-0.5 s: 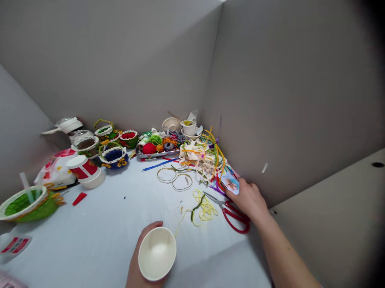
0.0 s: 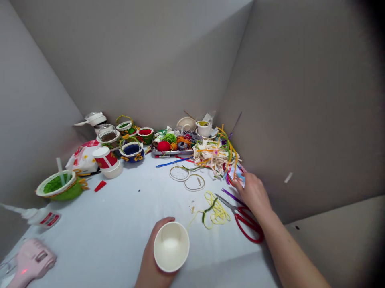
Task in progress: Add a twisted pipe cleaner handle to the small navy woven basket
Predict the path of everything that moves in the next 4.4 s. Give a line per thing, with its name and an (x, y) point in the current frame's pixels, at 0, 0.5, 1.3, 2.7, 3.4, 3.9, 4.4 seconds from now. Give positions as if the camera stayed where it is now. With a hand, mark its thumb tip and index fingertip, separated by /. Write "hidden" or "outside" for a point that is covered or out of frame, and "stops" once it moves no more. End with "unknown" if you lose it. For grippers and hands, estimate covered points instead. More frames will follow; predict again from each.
red and white paper cup: (171, 247) (173, 247) (171, 243) (146, 211) stops
smartphone: (239, 178) (242, 183) (248, 192) stops
yellow and green yarn scraps: (214, 211) (214, 211) (214, 211) (206, 211) (206, 202) (207, 207) (207, 207)
bunch of colorful pipe cleaners: (230, 150) (223, 138) (232, 153) (234, 158) stops
left hand: (180, 250)/(169, 220) (182, 250)/(170, 221) (178, 251)/(166, 219) (139, 219)/(138, 210) stops
right hand: (236, 180)/(241, 176) (216, 158)/(227, 146) (231, 175)/(237, 153) (208, 205)/(208, 209) (209, 209)/(204, 213) (192, 202)/(193, 207) (176, 154)/(174, 154)

